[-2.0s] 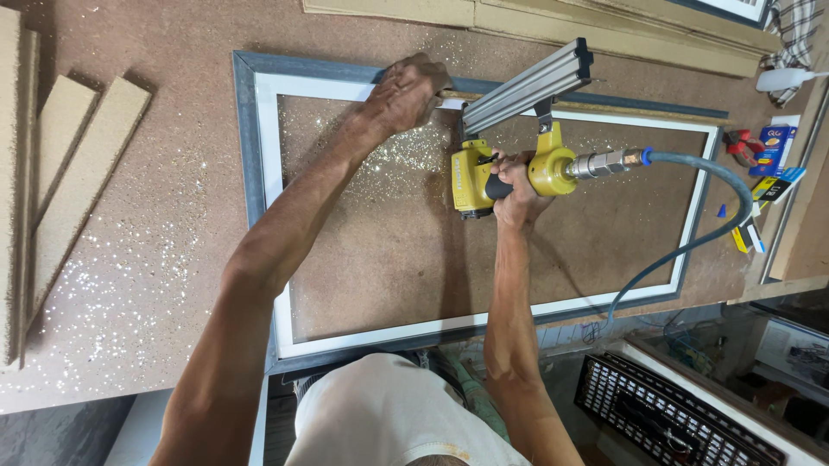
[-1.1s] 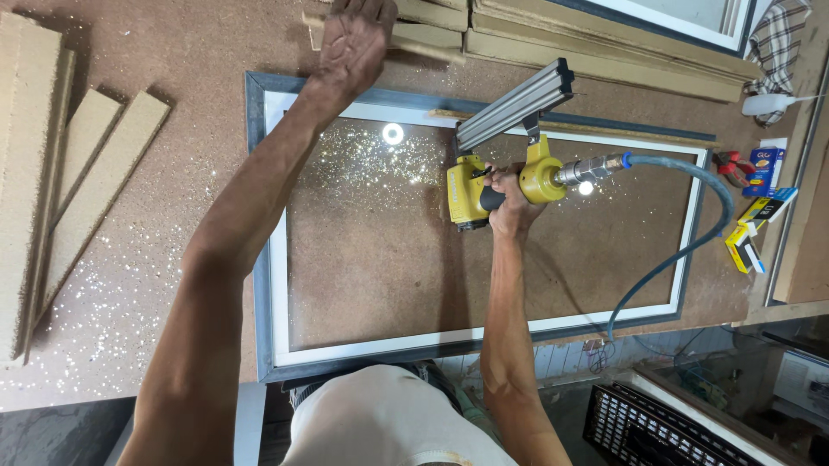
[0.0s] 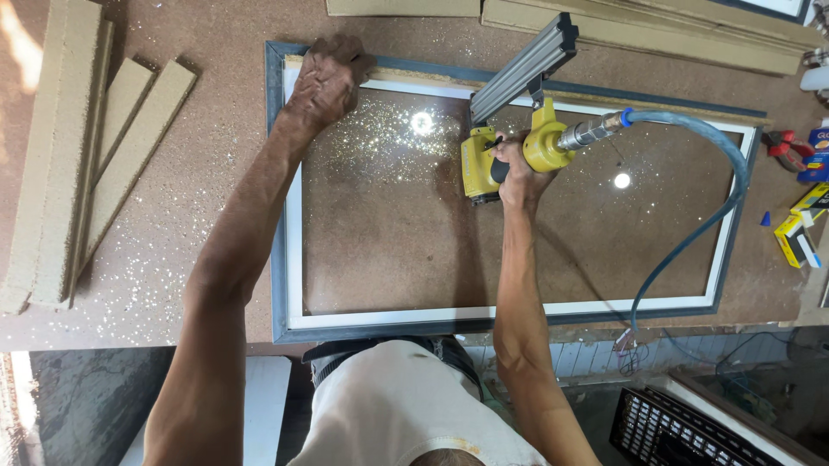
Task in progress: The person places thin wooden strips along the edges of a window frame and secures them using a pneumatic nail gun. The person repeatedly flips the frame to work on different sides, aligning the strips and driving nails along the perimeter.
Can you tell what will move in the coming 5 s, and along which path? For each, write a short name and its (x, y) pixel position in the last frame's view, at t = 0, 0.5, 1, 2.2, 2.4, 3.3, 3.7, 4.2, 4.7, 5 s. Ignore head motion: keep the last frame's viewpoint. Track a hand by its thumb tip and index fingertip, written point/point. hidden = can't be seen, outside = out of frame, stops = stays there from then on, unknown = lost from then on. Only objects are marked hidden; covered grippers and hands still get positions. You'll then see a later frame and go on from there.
yellow pneumatic nail gun: (516, 145) (485, 146) (474, 153) (408, 144) (408, 147) (472, 152) (446, 120) (431, 119) stops
short wooden strip: (380, 74) (376, 76) (385, 85) (345, 74) (351, 76) (328, 72) stops
long wooden strip: (135, 159) (135, 159) (135, 159) (135, 159) (135, 159) (135, 159) (111, 173) (153, 208) (278, 206) (282, 192)
left hand: (357, 68)/(372, 63) (371, 80)/(389, 69) (382, 89)/(394, 80) (348, 91)/(355, 76) (347, 94)/(362, 77) (259, 99)/(266, 77) (130, 171)/(108, 145) (146, 169)/(135, 156) (284, 189)/(272, 171) (281, 173)/(270, 158)
right hand: (509, 144)/(524, 128) (481, 148)/(496, 130) (472, 156)/(483, 150) (404, 153)/(413, 144) (407, 156)/(418, 147) (474, 159)/(482, 149) (446, 123)/(458, 106) (425, 119)/(432, 98) (430, 123)/(439, 95) (431, 125)/(436, 113)

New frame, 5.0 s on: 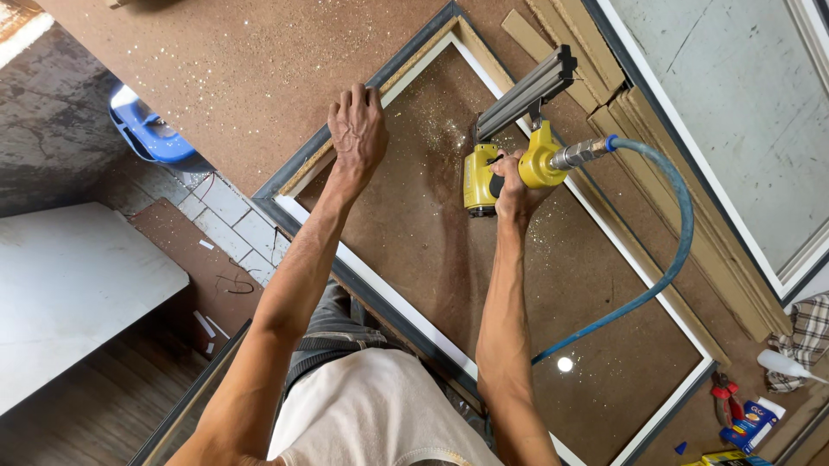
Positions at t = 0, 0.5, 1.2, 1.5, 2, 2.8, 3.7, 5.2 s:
yellow pneumatic nail gun: (512, 162) (514, 116) (505, 79) (506, 80) (461, 126) (461, 126) (392, 179) outside
long wooden strip: (369, 109) (378, 113) (377, 120) (377, 120) (379, 118) (381, 118) (394, 94) (313, 78)
left hand: (366, 110)/(368, 93) (366, 126)/(374, 99) (367, 129)/(376, 105) (368, 131)/(375, 107) (378, 120)/(376, 108) (380, 122)/(377, 104) (325, 181)/(318, 157) (195, 280)/(184, 305)
right hand: (509, 161)/(519, 156) (515, 128)/(519, 123) (510, 93)/(512, 89) (512, 96)/(513, 90) (464, 149)/(467, 143) (462, 150)/(466, 147) (399, 200)/(400, 200) outside

